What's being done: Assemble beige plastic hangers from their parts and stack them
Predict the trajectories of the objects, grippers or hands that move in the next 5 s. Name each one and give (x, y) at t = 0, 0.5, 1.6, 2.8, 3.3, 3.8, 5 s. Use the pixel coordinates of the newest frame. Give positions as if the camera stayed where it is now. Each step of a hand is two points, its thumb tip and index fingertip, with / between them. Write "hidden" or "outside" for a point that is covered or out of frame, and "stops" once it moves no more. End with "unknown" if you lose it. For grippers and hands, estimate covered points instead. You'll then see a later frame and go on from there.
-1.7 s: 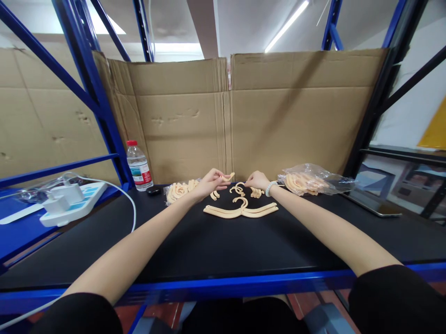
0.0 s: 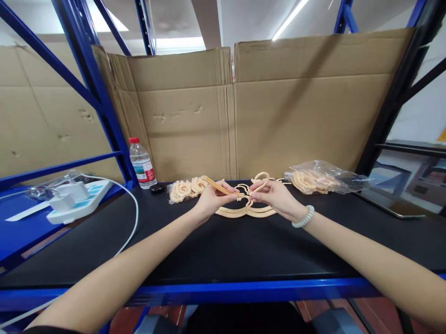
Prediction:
beige plastic hanger arm: (219, 187) (221, 192) (223, 192) (224, 185) (213, 181) (210, 180) (218, 184)
beige plastic hanger hook: (262, 179) (259, 182) (258, 182) (244, 181) (233, 175) (231, 174) (240, 176)
left hand: (240, 198)/(232, 194) (243, 200)/(235, 198) (248, 201)/(238, 199) (249, 203)/(237, 199) (238, 194)/(225, 192) (235, 192)/(224, 191) (243, 198)/(237, 193)
right hand: (251, 197)/(252, 190) (251, 197)/(250, 196) (249, 197)/(253, 198) (244, 195)/(248, 196) (260, 181)/(265, 184) (258, 190)/(257, 189) (252, 198)/(247, 188)

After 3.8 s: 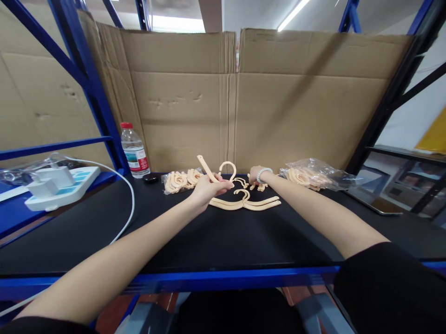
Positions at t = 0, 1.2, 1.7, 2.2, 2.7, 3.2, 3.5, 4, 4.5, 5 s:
beige plastic hanger arm: (208, 172) (218, 176) (219, 176) (221, 178) (219, 178) (215, 178) (215, 178) (225, 186) (228, 203) (228, 203)
beige plastic hanger hook: (230, 166) (240, 168) (237, 175) (238, 176) (238, 177) (240, 167) (239, 166) (250, 170) (246, 190) (246, 193)
beige plastic hanger arm: (254, 180) (264, 177) (262, 175) (263, 177) (261, 176) (266, 177) (265, 177) (264, 191) (262, 203) (262, 204)
left hand: (234, 185)/(222, 183) (242, 190)/(236, 186) (241, 197)/(235, 188) (241, 199)/(229, 189) (242, 196)/(228, 188) (241, 188)/(225, 187) (241, 189)/(225, 187) (226, 187)/(223, 181) (221, 208)/(219, 204) (220, 210)/(216, 207)
right hand: (254, 185)/(253, 184) (250, 190)/(246, 181) (249, 190)/(247, 185) (247, 194)/(245, 187) (246, 192)/(249, 186) (246, 188)/(252, 184) (248, 187)/(252, 184) (275, 193)/(277, 190) (272, 208)/(272, 205) (272, 209)/(273, 206)

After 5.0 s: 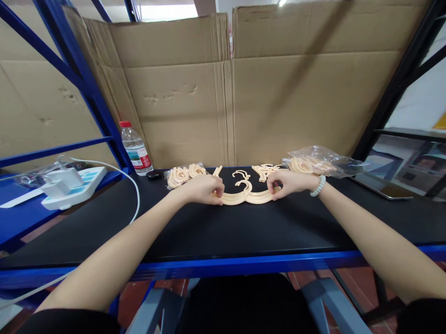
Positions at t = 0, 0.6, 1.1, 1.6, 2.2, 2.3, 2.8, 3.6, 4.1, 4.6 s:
left hand: (221, 202)/(218, 199) (224, 203)/(229, 195) (222, 199)/(227, 193) (220, 199)/(226, 192) (220, 200)/(227, 192) (220, 200)/(227, 192) (223, 198)/(223, 198) (223, 200)/(225, 196) (220, 184)/(223, 180) (211, 176)/(215, 178)
right hand: (273, 198)/(274, 195) (273, 200)/(267, 192) (272, 197)/(265, 189) (275, 196)/(266, 187) (278, 196)/(268, 188) (279, 196)/(268, 188) (280, 193)/(278, 191) (283, 191)/(279, 189) (285, 188)/(278, 187) (267, 170)/(265, 171)

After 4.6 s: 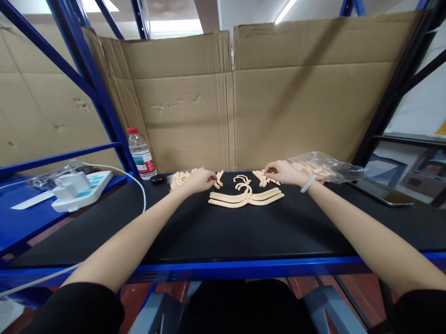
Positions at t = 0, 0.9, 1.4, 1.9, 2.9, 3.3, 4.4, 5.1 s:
beige plastic hanger arm: (220, 176) (230, 176) (229, 167) (223, 178) (225, 180) (224, 180) (224, 177) (217, 175)
beige plastic hanger hook: (242, 176) (241, 175) (255, 159) (261, 165) (257, 170) (257, 170) (256, 167) (237, 168)
left hand: (213, 181)/(217, 182) (228, 182)/(228, 176) (229, 172)/(231, 174) (238, 186)/(235, 182) (243, 187)/(236, 183) (242, 188)/(236, 184) (239, 182)/(231, 178) (244, 187)/(240, 183)
right hand: (268, 175)/(266, 176) (245, 180)/(246, 180) (256, 171)/(257, 170) (253, 181)/(254, 180) (251, 185)/(252, 184) (249, 186)/(253, 185) (251, 177)/(251, 180) (264, 164)/(264, 166)

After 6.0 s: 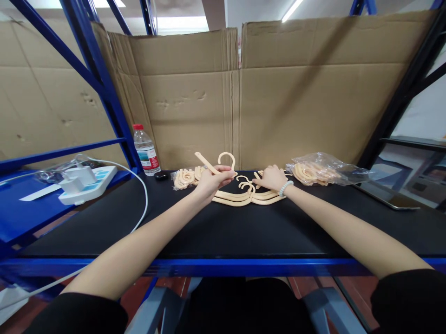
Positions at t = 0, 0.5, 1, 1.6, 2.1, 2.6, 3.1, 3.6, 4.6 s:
beige plastic hanger arm: (210, 166) (208, 165) (217, 169) (226, 175) (226, 176) (227, 177) (227, 178) (228, 176) (234, 194)
beige plastic hanger hook: (229, 157) (227, 155) (238, 161) (246, 172) (245, 179) (244, 178) (247, 174) (246, 172) (250, 184)
beige plastic hanger arm: (258, 175) (256, 174) (261, 163) (264, 170) (260, 174) (262, 175) (261, 172) (255, 169) (270, 193)
left hand: (236, 173)/(231, 170) (234, 171)/(229, 168) (243, 179)/(238, 174) (249, 192)/(242, 183) (247, 196)/(240, 187) (248, 195)/(238, 186) (251, 193)/(238, 188) (252, 193)/(240, 189) (229, 195)/(227, 190)
right hand: (254, 181)/(264, 181) (258, 180)/(262, 182) (263, 175)/(262, 174) (255, 191)/(253, 187) (252, 193)/(250, 188) (251, 194)/(250, 189) (250, 193)/(254, 190) (252, 186)/(259, 180) (282, 196)/(285, 193)

